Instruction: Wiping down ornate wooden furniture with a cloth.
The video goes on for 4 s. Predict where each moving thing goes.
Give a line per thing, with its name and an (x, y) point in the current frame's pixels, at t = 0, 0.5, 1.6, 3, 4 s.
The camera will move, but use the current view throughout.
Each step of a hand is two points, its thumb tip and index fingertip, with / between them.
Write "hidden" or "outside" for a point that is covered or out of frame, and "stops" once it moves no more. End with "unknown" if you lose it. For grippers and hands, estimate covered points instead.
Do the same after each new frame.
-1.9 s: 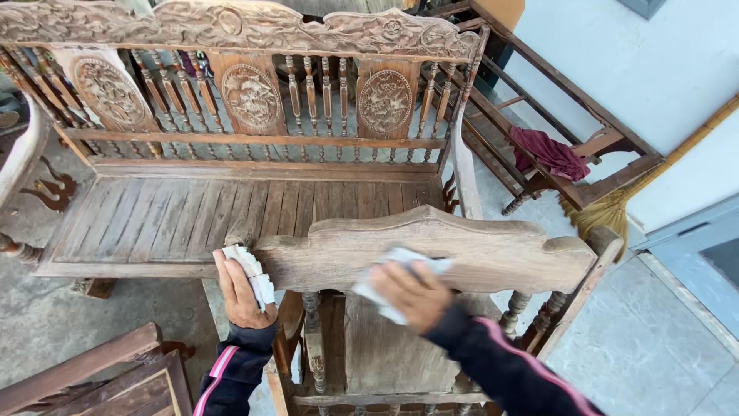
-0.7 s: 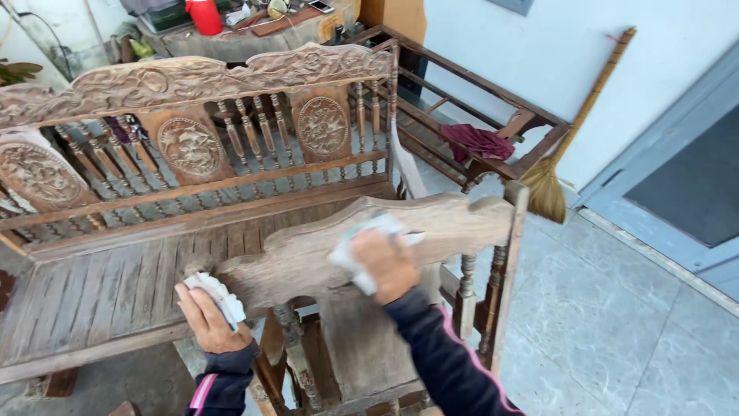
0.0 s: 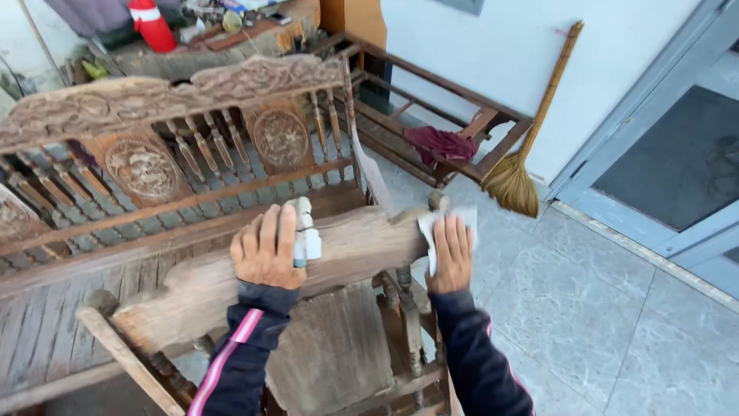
white-grey wiping cloth: (447, 231) (448, 226) (446, 219) (285, 291) (346, 254)
folded white and teal cloth: (304, 231) (304, 233) (304, 232) (226, 268) (221, 267)
left hand: (299, 239)/(289, 207) (297, 239)/(288, 207) (301, 234)/(289, 206) (215, 271)/(208, 238) (210, 274)/(204, 238)
right hand: (433, 259)/(440, 222) (433, 247)/(440, 217) (428, 238)/(439, 209) (287, 306)/(271, 283) (342, 278)/(334, 248)

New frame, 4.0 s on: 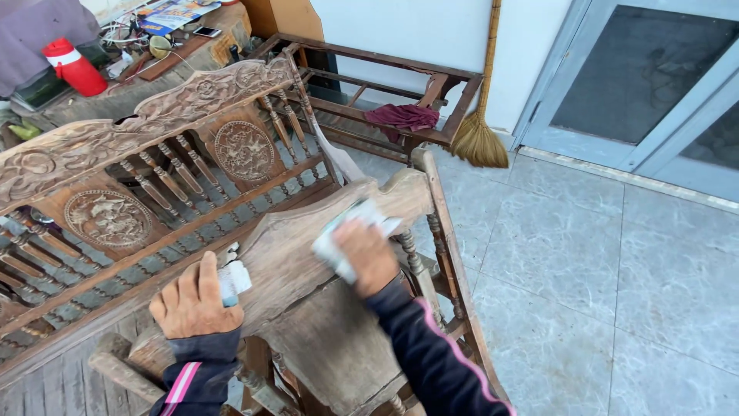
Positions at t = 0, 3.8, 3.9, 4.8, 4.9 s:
white-grey wiping cloth: (352, 235) (467, 281) (452, 232) (371, 264) (330, 324)
folded white and teal cloth: (233, 278) hidden (189, 298) (243, 268) (243, 268)
right hand: (354, 259)/(339, 231) (466, 296)/(473, 274) (437, 253)/(452, 228) (363, 294)/(361, 259) (343, 334)/(337, 303)

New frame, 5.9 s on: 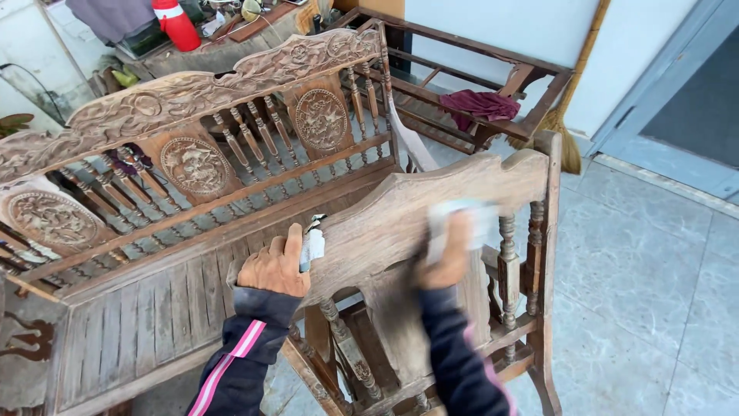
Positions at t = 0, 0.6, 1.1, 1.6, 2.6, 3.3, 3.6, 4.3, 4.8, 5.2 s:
white-grey wiping cloth: (460, 225) (387, 256) (405, 230) (434, 214) (440, 229) (382, 217) (462, 324) (482, 330) (448, 344) (395, 270)
right hand: (438, 248)/(455, 215) (392, 264)/(385, 243) (387, 257)/(399, 222) (399, 224)/(422, 201) (418, 245)/(425, 217) (370, 246)/(364, 215) (448, 342)/(449, 316) (461, 339)/(479, 324) (428, 354)/(441, 337) (368, 296)/(377, 274)

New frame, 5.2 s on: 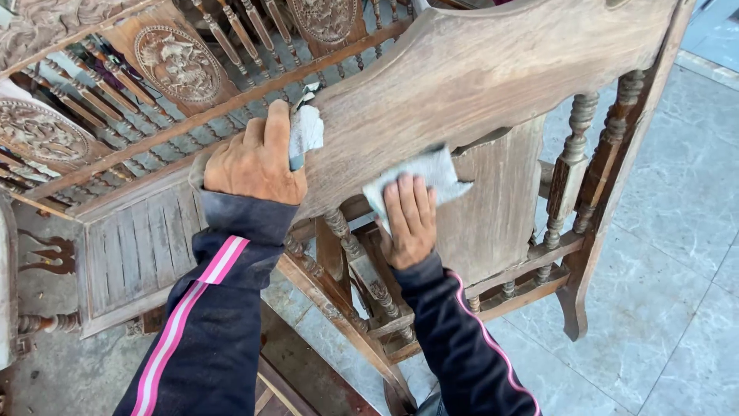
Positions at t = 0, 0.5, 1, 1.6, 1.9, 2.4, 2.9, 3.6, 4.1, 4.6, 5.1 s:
white-grey wiping cloth: (416, 183) (408, 191) (419, 243) (431, 238) (435, 243) (446, 198) (488, 287) (500, 218) (505, 239) (522, 199) (518, 161)
left hand: (290, 140)/(276, 102) (289, 142)/(276, 101) (293, 139)/(275, 105) (295, 138)/(279, 106) (294, 138)/(278, 103) (298, 137)/(278, 103) (292, 141)/(274, 106) (296, 154)/(279, 110) (297, 140)/(281, 102) (296, 148)/(284, 100) (301, 139)/(280, 103)
right hand: (381, 214)/(393, 187) (394, 229)/(388, 194) (404, 278)/(404, 247) (415, 266)/(419, 238) (418, 266)/(424, 243) (419, 230)/(428, 199) (514, 294)/(523, 282) (474, 228)/(504, 207) (486, 242)/(519, 224) (492, 199)/(527, 176) (476, 163)/(520, 135)

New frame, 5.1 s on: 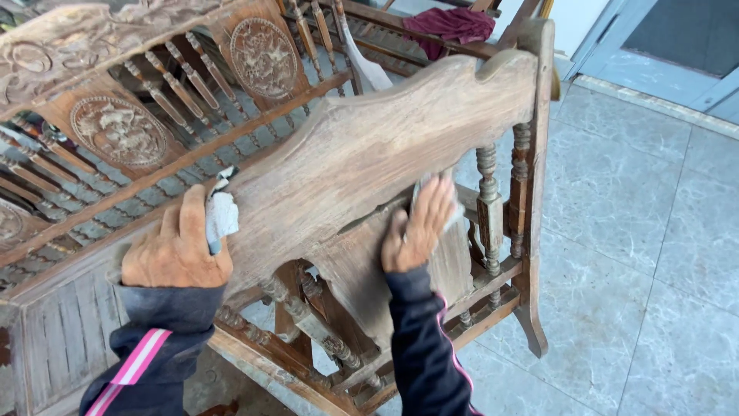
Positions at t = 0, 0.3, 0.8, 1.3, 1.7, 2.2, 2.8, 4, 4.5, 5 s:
white-grey wiping cloth: (439, 202) (457, 267) (462, 269) (465, 270) (466, 271) (460, 254) (453, 215) (445, 223) (375, 313) (330, 267)
left hand: (221, 212)/(194, 184) (216, 219)/(193, 185) (221, 217)/(193, 187) (218, 218)/(194, 187) (220, 213)/(194, 184) (208, 223)/(189, 183) (212, 215)/(188, 181) (212, 218)/(191, 181) (215, 214)/(190, 181) (213, 234)/(186, 184)
right hand: (402, 208)/(436, 178) (439, 263)/(467, 246) (443, 265)/(472, 250) (444, 262)/(470, 247) (451, 270)/(477, 253) (446, 269)/(456, 254) (440, 244)/(444, 218) (443, 237)/(438, 214) (387, 321)/(370, 309) (329, 279)/(314, 272)

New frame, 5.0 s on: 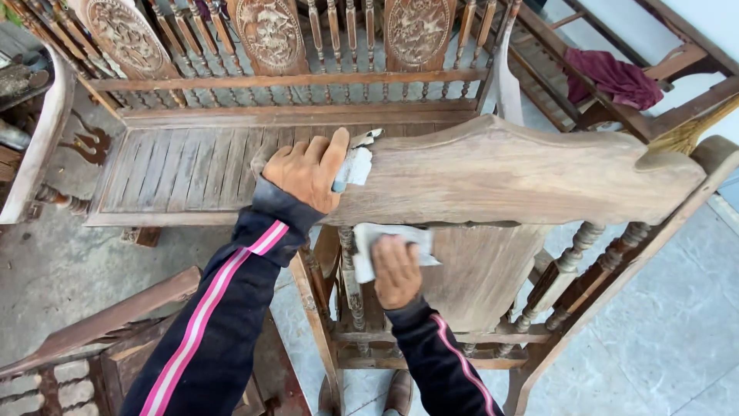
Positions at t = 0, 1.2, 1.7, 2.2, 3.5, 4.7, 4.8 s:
white-grey wiping cloth: (393, 247) (424, 289) (422, 277) (475, 264) (505, 302) (447, 259) (440, 300)
folded white and teal cloth: (354, 165) (376, 155) (375, 149) hidden (460, 330) (354, 338) (324, 322)
left hand: (333, 176)/(340, 129) (343, 153)/(347, 120) (325, 165)/(329, 136) unknown
right hand: (385, 256)/(378, 244) (424, 289)/(425, 291) (430, 279)/(426, 282) (465, 281)/(455, 263) (551, 313)/(547, 288) (450, 276)/(435, 267) (445, 306)/(427, 298)

